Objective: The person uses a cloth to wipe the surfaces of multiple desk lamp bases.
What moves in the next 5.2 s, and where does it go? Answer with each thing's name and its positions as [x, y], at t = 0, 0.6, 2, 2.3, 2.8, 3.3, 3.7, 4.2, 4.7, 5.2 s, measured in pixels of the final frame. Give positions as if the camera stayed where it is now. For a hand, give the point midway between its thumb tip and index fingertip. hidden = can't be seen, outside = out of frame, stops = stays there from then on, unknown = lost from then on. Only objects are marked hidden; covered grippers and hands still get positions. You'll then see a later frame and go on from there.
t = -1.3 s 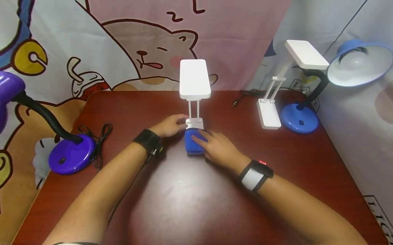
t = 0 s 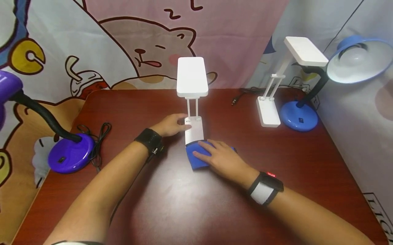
blue cleaning cloth: [198, 155] [208, 130] [209, 149] [205, 138] [178, 120] [168, 116] [183, 138] [183, 130] [181, 146] [179, 112]
left hand: [188, 121] [189, 121] [187, 119] [184, 119] [176, 117] [166, 116] [184, 134] [184, 128] [183, 139] [177, 109]
right hand: [199, 158] [207, 118] [209, 137] [203, 125] [182, 129] [193, 142] stops

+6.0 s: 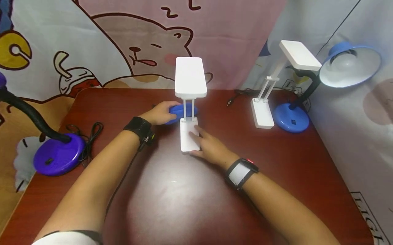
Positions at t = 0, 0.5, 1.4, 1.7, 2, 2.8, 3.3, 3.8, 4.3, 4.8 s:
blue cleaning cloth: [181, 112] [177, 112] [161, 107] [163, 109] [163, 111] [183, 115] [191, 127] [212, 129] [213, 135] [208, 136]
white folding desk lamp: [189, 106] [189, 106] [220, 92] [230, 88] [239, 84] stops
purple gooseneck desk lamp: [28, 110] [28, 110] [28, 110] [28, 110] [28, 110] [28, 110] [28, 110] [28, 110] [29, 109] [101, 103]
left hand: [179, 110] [174, 111] [155, 106] [156, 108] [156, 110] [181, 113] [177, 122] [53, 140] [59, 138] [117, 132]
right hand: [188, 143] [187, 143] [208, 128] [219, 123] [229, 118] [189, 121] [192, 121] [213, 123] [215, 128] [210, 129]

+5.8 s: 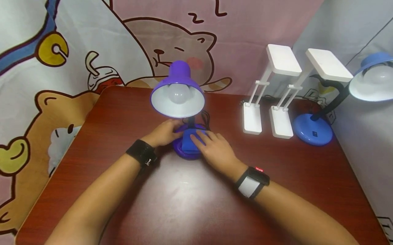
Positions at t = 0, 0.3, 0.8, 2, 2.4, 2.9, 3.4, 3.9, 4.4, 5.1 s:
blue cleaning cloth: [192, 140] [190, 143] [190, 141] [200, 148] [199, 143] [199, 152] [175, 148] [161, 126] [180, 130] [176, 135]
left hand: [184, 129] [183, 130] [183, 130] [184, 130] [184, 130] [175, 127] [174, 141] [159, 116] [178, 126] [175, 132]
right hand: [196, 143] [192, 148] [193, 146] [203, 151] [203, 148] [198, 149] [179, 139] [188, 142] [187, 148] [187, 148]

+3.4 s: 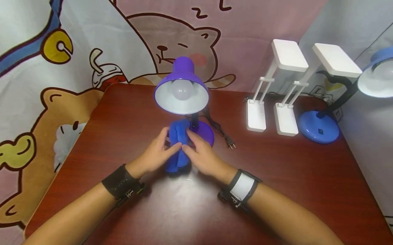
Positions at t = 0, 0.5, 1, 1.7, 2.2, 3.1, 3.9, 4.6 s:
blue cleaning cloth: [178, 145] [164, 123] [184, 127] [180, 132] [187, 147] [227, 138] [223, 146] [221, 149]
purple gooseneck desk lamp: [190, 107] [190, 107] [190, 107] [190, 107] [190, 107] [190, 107] [192, 107] [215, 82]
left hand: [177, 138] [162, 113] [182, 123] [178, 130] [184, 148] [225, 149] [197, 144] [215, 119]
right hand: [182, 136] [191, 139] [191, 145] [191, 145] [193, 147] [221, 142] [229, 149] [227, 152]

